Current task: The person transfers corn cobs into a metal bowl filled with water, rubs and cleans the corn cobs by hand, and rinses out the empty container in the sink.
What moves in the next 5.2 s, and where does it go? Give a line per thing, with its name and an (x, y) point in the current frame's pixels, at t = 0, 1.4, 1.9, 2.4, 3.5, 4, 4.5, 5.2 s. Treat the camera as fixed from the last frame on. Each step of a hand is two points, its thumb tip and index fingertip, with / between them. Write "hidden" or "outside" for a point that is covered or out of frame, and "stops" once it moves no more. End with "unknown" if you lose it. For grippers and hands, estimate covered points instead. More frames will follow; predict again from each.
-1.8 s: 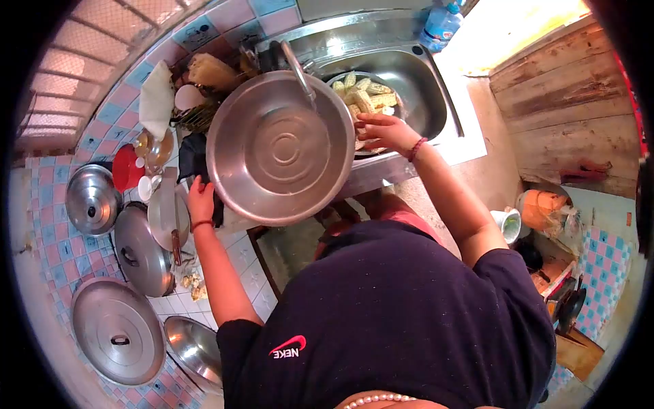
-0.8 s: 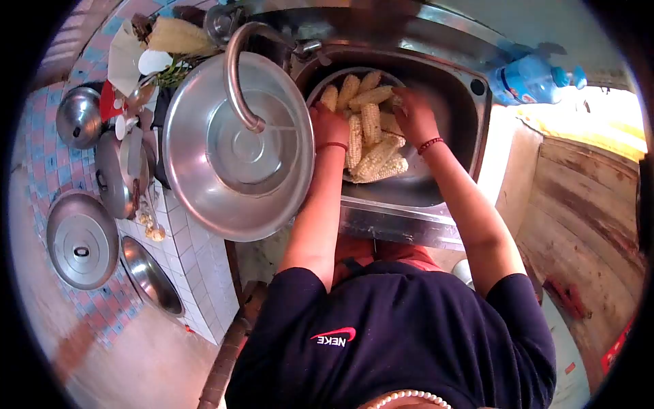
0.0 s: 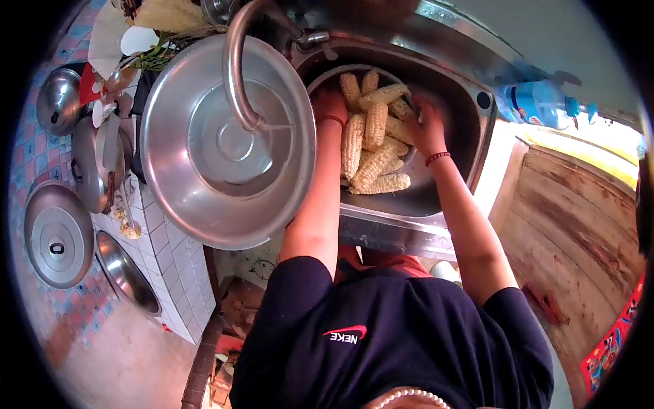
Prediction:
pale corn cob: hidden (238, 128) (227, 130) (221, 129) stops
short yellowish corn cob: hidden hidden (360, 97) (263, 108) (237, 104) stops
pale corn cob: hidden hidden hidden hidden (329, 130) (248, 172) (244, 142) (244, 142)
left hand: (341, 104)/(337, 95) (241, 143)/(228, 118) (233, 151)/(211, 123) (235, 160)/(208, 123) stops
right hand: (411, 119)/(415, 99) (319, 111)/(320, 98) (356, 114)/(368, 71) (326, 106)/(318, 92) (361, 105)/(370, 79) (336, 87)/(337, 72) (314, 114)/(330, 93) (319, 106)/(327, 95)

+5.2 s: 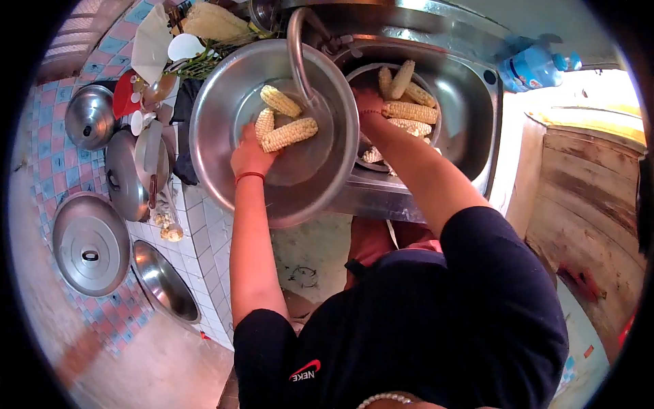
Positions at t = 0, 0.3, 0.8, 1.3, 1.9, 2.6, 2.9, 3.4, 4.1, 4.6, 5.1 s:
pale corn cob: hidden (393, 110) (318, 107) stops
pale corn cob: hidden (388, 111) (314, 129) (290, 162) stops
thick corn cob: hidden hidden hidden hidden hidden hidden hidden (373, 126) (326, 143) stops
pale corn cob: hidden hidden hidden hidden hidden hidden hidden (405, 93) (295, 151) stops
left hand: (279, 150)/(253, 123) (280, 150)/(253, 128) (279, 145)/(257, 128) (269, 145)/(251, 124) (266, 142)/(251, 125) (270, 142)/(251, 126) (265, 143)/(250, 128) (274, 158)/(248, 121) (267, 165)/(242, 136) stops
right hand: (350, 101)/(356, 91) (378, 116)/(400, 90) (318, 142)/(326, 108) (351, 114)/(353, 98) (377, 74)/(400, 65) (341, 104)/(356, 91) (346, 106)/(349, 99) (360, 140)/(388, 113) (361, 92)/(364, 85) (352, 101)/(357, 87) (376, 111)/(373, 93)

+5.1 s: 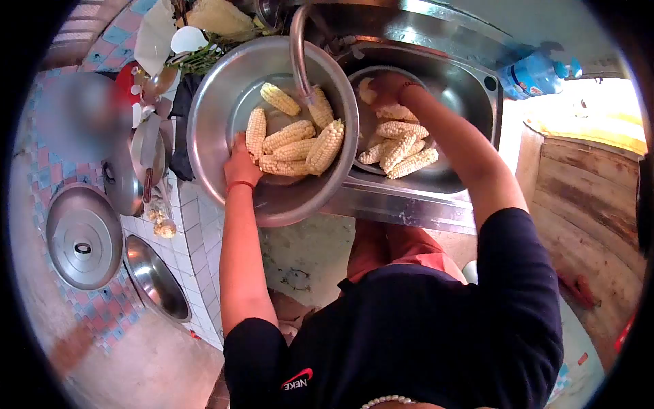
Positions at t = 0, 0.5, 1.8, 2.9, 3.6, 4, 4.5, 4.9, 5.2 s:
long yellowish corn cob: hidden hidden hidden (406, 122) (240, 97) stops
large pale corn cob: hidden hidden hidden hidden hidden (370, 102) (406, 131) (283, 120) (274, 115)
right hand: (376, 113)/(373, 95) (363, 125)/(352, 116) (375, 105)/(374, 93) (370, 164)/(382, 122) (375, 107)/(380, 93) (373, 108)/(367, 91) (385, 161)/(393, 124) (357, 147)/(345, 132) (378, 124)/(400, 106)

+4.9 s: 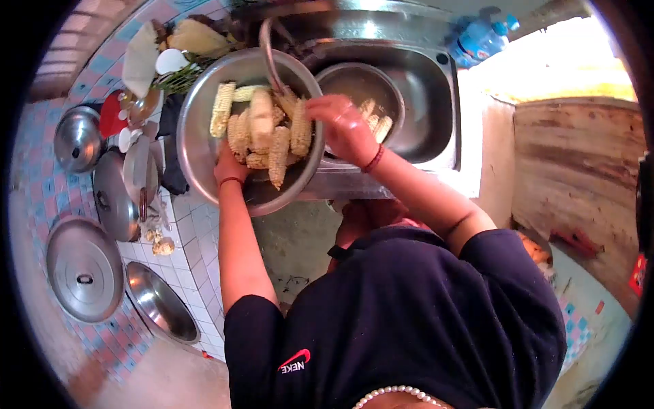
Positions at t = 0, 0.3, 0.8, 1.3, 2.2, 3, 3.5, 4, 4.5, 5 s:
bunch of corn cobs: hidden hidden (337, 89) (364, 83) (356, 104) (306, 118) (251, 127) stops
pair of corn cobs: hidden hidden hidden hidden hidden hidden (345, 104) (343, 112) (346, 104) (384, 90)
right hand: (326, 124)/(314, 113) (347, 114)/(364, 94) (349, 98)/(330, 80) (369, 89)/(362, 68) (354, 113)/(347, 87) (302, 151)/(297, 97) (350, 123)/(335, 111) (342, 118)/(334, 94) (347, 117)/(343, 97) (354, 119)/(359, 90)

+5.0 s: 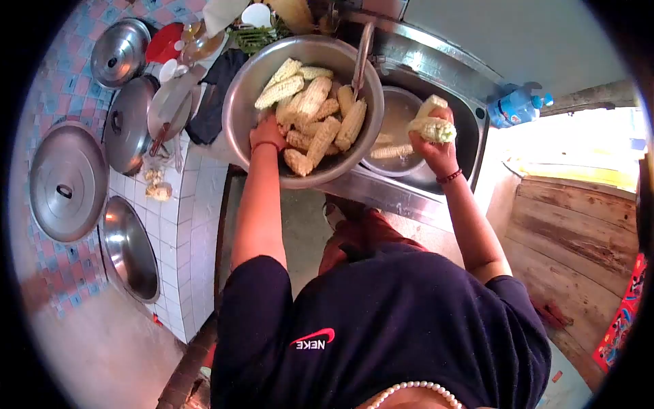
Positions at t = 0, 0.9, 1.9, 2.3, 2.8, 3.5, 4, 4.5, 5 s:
small steel basin: (393, 131) (393, 131) (393, 131) (393, 131) (393, 131) (408, 125) (432, 134) (435, 126) (447, 132)
pair of corn cobs: (431, 121) (304, 114) (304, 114) (304, 114) (304, 114) (304, 114) (304, 114) (304, 114) hidden
slender corn cob: (391, 151) (389, 143) (421, 148) (327, 104) stops
left hand: (285, 140)/(274, 117) (285, 139)/(276, 125) (282, 145)/(277, 130) (276, 150)/(268, 138) (382, 187)/(384, 174) (362, 134)/(359, 132) (387, 145)/(389, 145) (392, 122)/(383, 110) (407, 131)/(405, 122)
right hand: (409, 132)/(423, 110) (374, 136)/(379, 125) (410, 148)/(413, 123) (334, 133)/(336, 100) (434, 150)/(441, 142) (438, 147)/(436, 143) (464, 159)/(468, 139) (462, 155)/(460, 150) (507, 165)/(512, 143)

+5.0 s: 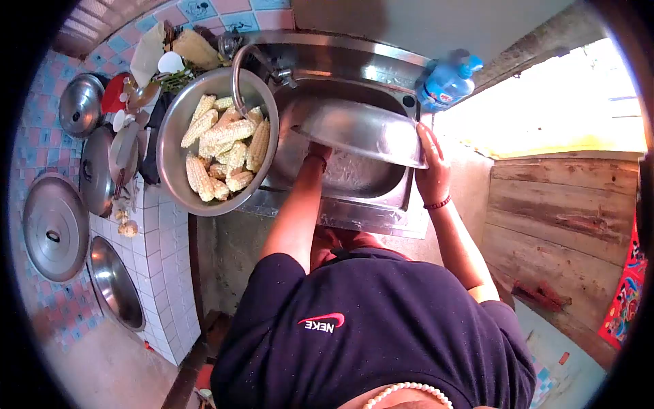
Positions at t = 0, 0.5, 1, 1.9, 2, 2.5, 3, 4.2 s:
small steel basin: (363, 131) (383, 126) (373, 119) (354, 144) (344, 147) (337, 148) (324, 140) (319, 140)
left hand: (336, 137)/(334, 128) (310, 154)/(312, 147) (305, 170)/(310, 160) (320, 176)/(317, 163) (316, 182)/(313, 168) (311, 185)/(312, 175) (311, 188)/(311, 180) (383, 201)/(388, 193)
right hand: (424, 153)/(419, 126) (429, 153)/(435, 127) (422, 142)/(430, 119) (395, 155)/(394, 148) (384, 151)/(382, 145) (373, 157)/(371, 153) (355, 151)/(354, 153) (401, 168)/(399, 158)

